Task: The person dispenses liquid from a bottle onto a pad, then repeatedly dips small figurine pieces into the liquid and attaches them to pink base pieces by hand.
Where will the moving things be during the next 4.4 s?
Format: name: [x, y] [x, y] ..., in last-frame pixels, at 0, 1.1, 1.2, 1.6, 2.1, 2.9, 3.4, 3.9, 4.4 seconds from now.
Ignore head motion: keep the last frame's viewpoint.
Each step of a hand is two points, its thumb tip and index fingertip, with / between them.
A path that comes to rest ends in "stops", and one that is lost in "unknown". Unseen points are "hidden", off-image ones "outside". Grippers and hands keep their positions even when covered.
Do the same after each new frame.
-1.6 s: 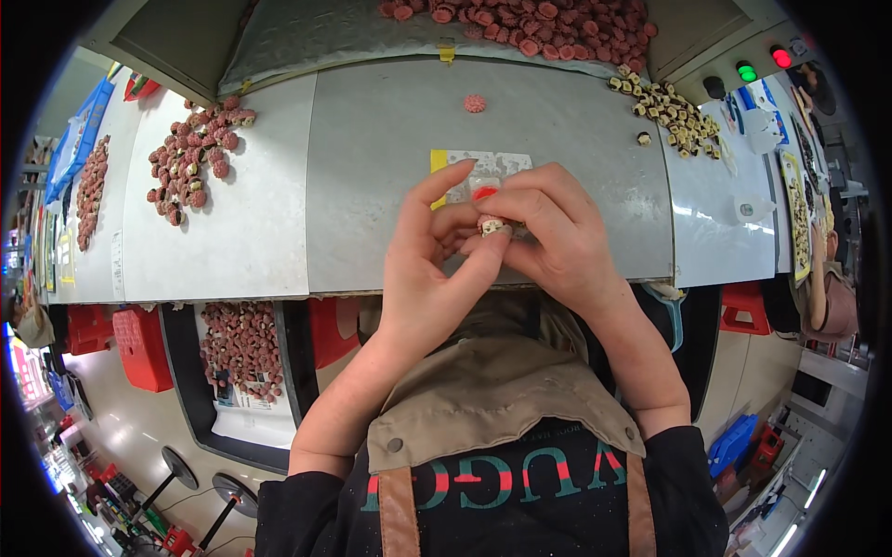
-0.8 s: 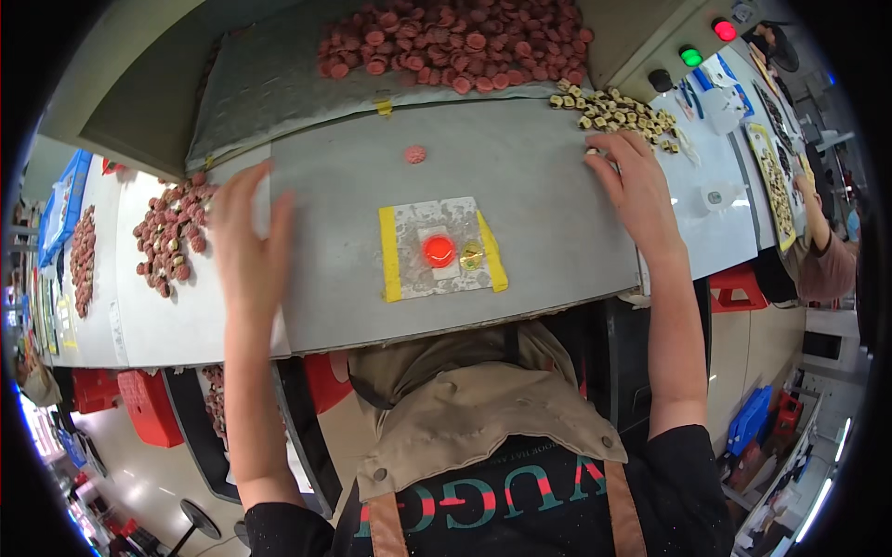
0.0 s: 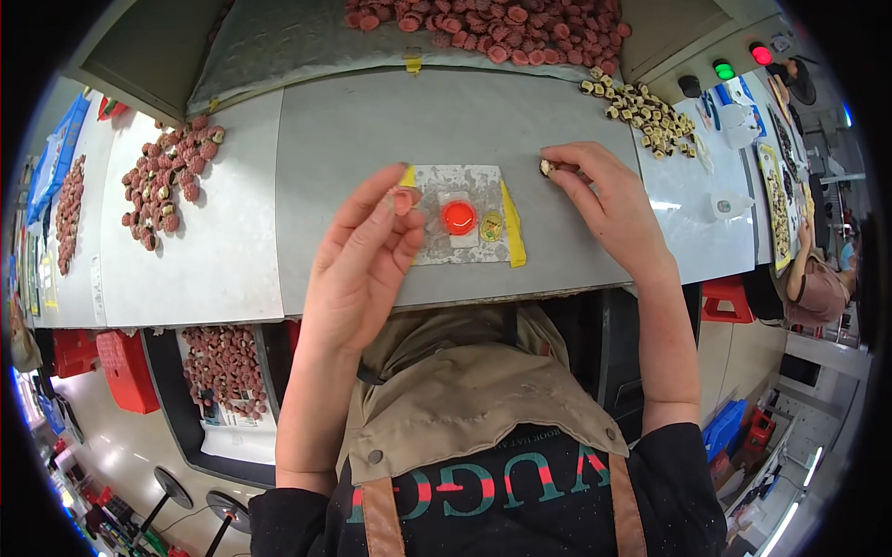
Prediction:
pink base piece: [403, 202] [397, 207] [395, 209] [395, 207] [390, 213] [404, 212] [400, 208] [414, 202] [440, 228]
small cream figurine piece: [546, 167] [542, 174] [539, 175] [477, 207] [453, 223] [425, 213] [415, 203] [429, 208] [446, 233]
left hand: [375, 205]/[395, 169] [370, 214]/[396, 181] [369, 213]/[395, 180] [373, 211]/[398, 178] [359, 214]/[391, 179] [377, 213]/[403, 186] [393, 223]/[400, 192] [404, 220]/[410, 191] [449, 242]/[415, 181]
right hand: [560, 175]/[549, 156] [561, 177]/[561, 154] [559, 180]/[549, 158] [502, 211]/[495, 192] [471, 230]/[464, 216] [449, 220]/[433, 195] [430, 218]/[423, 196] [437, 221]/[434, 193] [450, 241]/[441, 212]

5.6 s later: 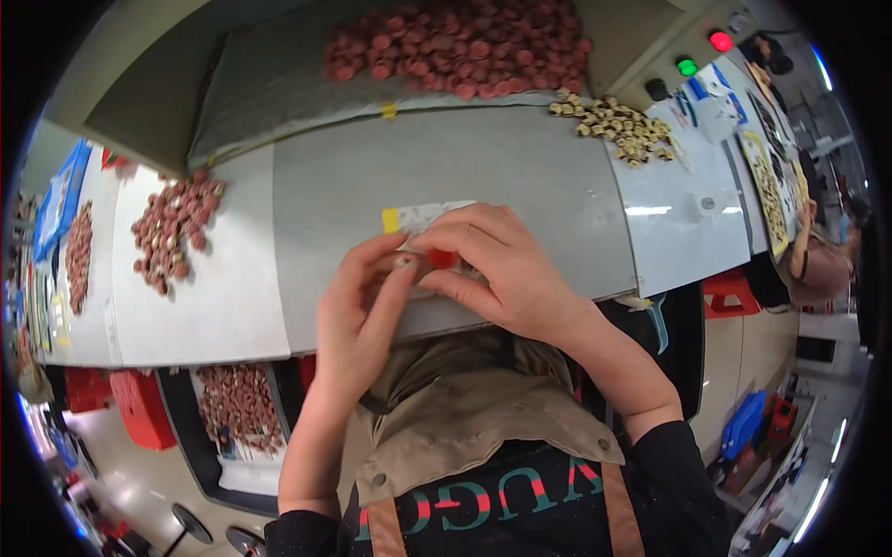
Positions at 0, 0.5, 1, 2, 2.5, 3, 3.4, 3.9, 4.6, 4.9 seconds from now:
pink base piece: [404, 260] [300, 243] [224, 231] stops
pink base piece: hidden hidden hidden [422, 256] [420, 259] [424, 255] [428, 254] [442, 264] [451, 283] [387, 260]
small cream figurine piece: hidden [557, 110] [518, 225] [454, 245] [443, 260] [447, 248] [424, 261] [442, 275] [455, 290] hidden
left hand: [398, 267]/[395, 238] [337, 139]/[329, 117] [384, 91]/[377, 64] [377, 262]/[400, 231] [377, 271]/[396, 241] [384, 267]/[403, 241] [401, 270]/[411, 245] [425, 284]/[411, 245] [454, 296]/[430, 247] [279, 239]/[275, 219]
right hand: [444, 268]/[434, 236] [561, 118]/[565, 104] [531, 232]/[518, 213] [475, 251]/[461, 233] [462, 264]/[446, 248] [462, 260]/[446, 244] [439, 271]/[426, 250] [444, 286]/[435, 254] [453, 296]/[453, 275] [561, 173]/[562, 154]

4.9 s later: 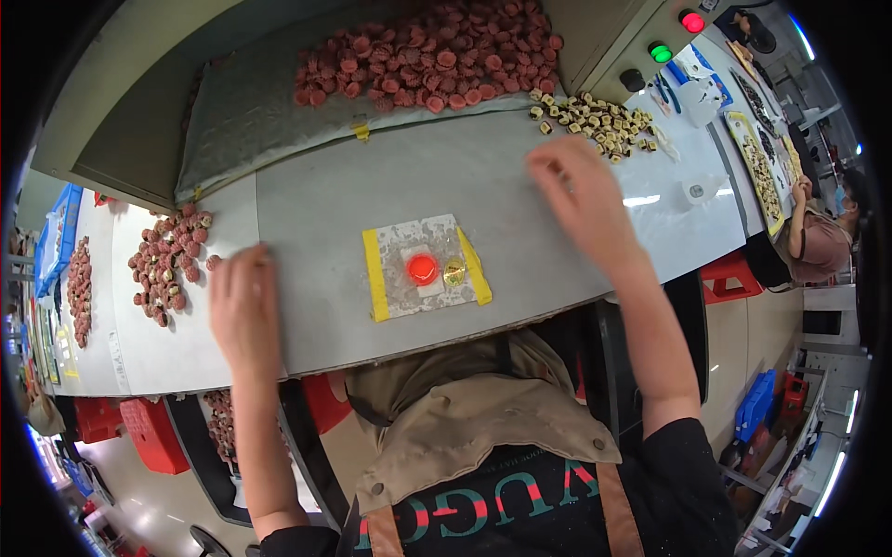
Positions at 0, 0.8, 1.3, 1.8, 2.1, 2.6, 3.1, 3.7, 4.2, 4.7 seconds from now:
pink base piece: [371, 280] [214, 237] [214, 237] [214, 237] [214, 237] [214, 237] [214, 237] [214, 237] [214, 237] hidden
pink base piece: hidden hidden [403, 259] [397, 264] [398, 262] [416, 265] [415, 266] [437, 280] [427, 290] [210, 262]
small cream figurine piece: hidden [500, 214] [493, 222] [418, 272] [422, 273] [426, 267] [407, 275] [431, 294] [420, 300] hidden
left hand: [265, 268]/[260, 249] [356, 158]/[357, 135] [357, 272]/[386, 242] [347, 281]/[368, 251] [354, 282]/[368, 246] [375, 280]/[391, 252] [389, 287]/[398, 257] [429, 305]/[393, 253] [413, 308]/[391, 270] [322, 125]/[305, 103]
right hand: [536, 177]/[536, 158] [498, 224]/[506, 203] [507, 227]/[497, 213] [431, 276]/[423, 265] [444, 277]/[422, 267] [439, 275]/[424, 256] [416, 291]/[408, 266] [431, 297]/[417, 274] [435, 297]/[423, 272] [541, 120]/[542, 107]

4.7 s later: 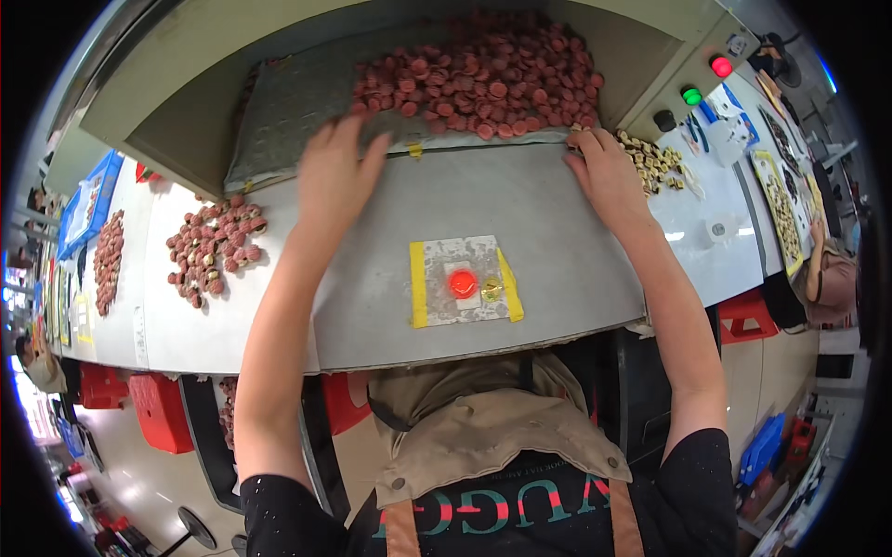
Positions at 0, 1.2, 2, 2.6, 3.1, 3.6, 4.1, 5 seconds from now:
pink base piece: hidden [428, 259] [434, 281] [445, 286] [449, 287] [462, 299] [473, 309] [256, 278]
small cream figurine piece: hidden [529, 240] [456, 294] [464, 284] [448, 294] [462, 308] [473, 318] hidden
left hand: [376, 141]/[361, 118] [397, 265]/[421, 247] [402, 294]/[419, 266] [412, 292]/[434, 268] [425, 297]/[443, 275] [443, 306]/[439, 270] [476, 328]/[449, 277] [329, 309]/[313, 264]
right hand: [577, 155]/[578, 142] [543, 245]/[538, 228] [475, 298]/[462, 285] [477, 289]/[465, 273] [460, 300]/[453, 282] [459, 324]/[450, 296] [470, 322]/[471, 308] unknown

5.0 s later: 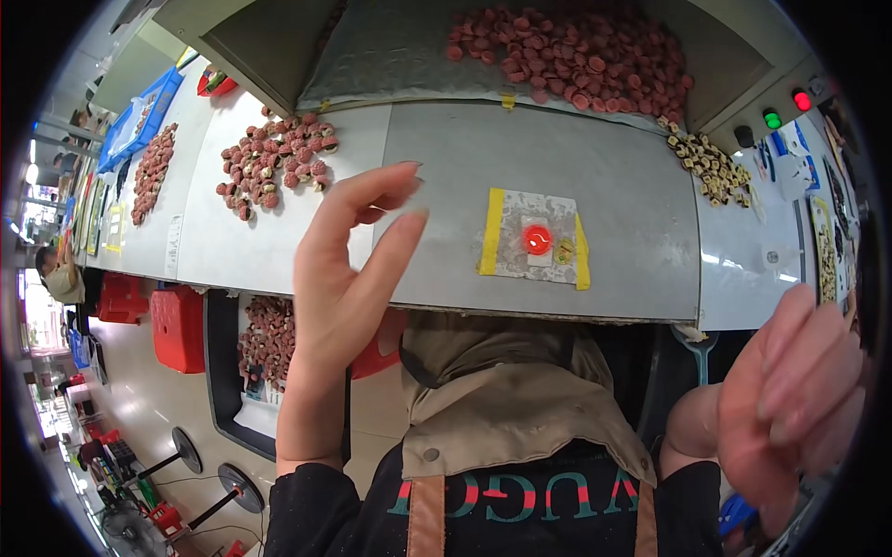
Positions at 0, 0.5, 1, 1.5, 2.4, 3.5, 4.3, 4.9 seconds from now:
left hand: [412, 222]/[404, 172] [124, 448]/[58, 277] unknown

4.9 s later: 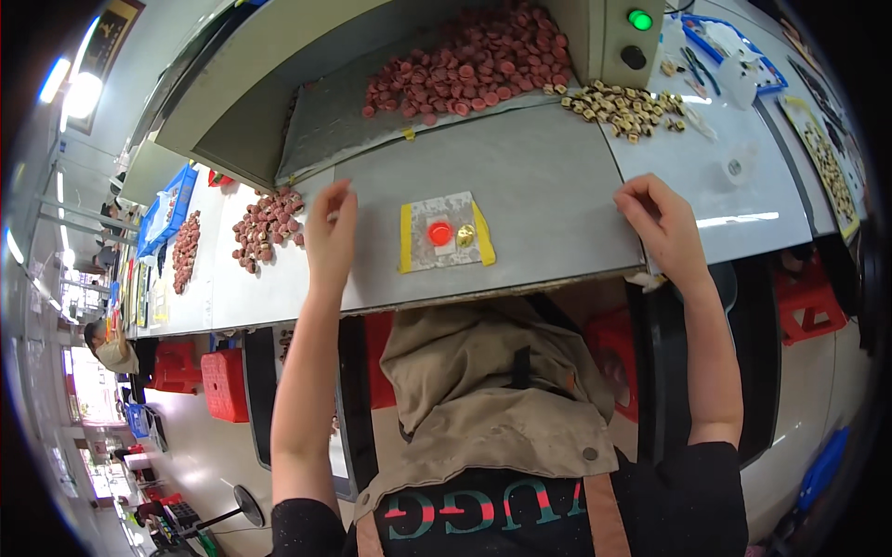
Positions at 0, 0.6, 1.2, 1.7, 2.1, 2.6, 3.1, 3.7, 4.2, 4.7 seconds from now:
pink base piece: hidden hidden [417, 171] [420, 168] [410, 193] [395, 230] hidden hidden hidden [405, 237]
small cream figurine piece: hidden hidden hidden hidden [564, 118] [542, 184] stops
left hand: [350, 197]/[346, 184] [383, 54]/[380, 67] [412, 44]/[402, 45] [425, 169]/[425, 153] [387, 161]/[390, 148] [377, 224]/[384, 209] [248, 363]/[201, 311] [249, 314]/[248, 278] [294, 305]/[300, 285] [367, 236]/[388, 217]
right hand: [624, 199]/[624, 201] [622, 235]/[626, 228] [621, 220]/[622, 215] [574, 110]/[575, 98] [566, 117]/[566, 108] [553, 186]/[549, 177] [549, 191]/[542, 170] [550, 191]/[545, 169] [541, 182]/[540, 169] [546, 184]/[542, 173]

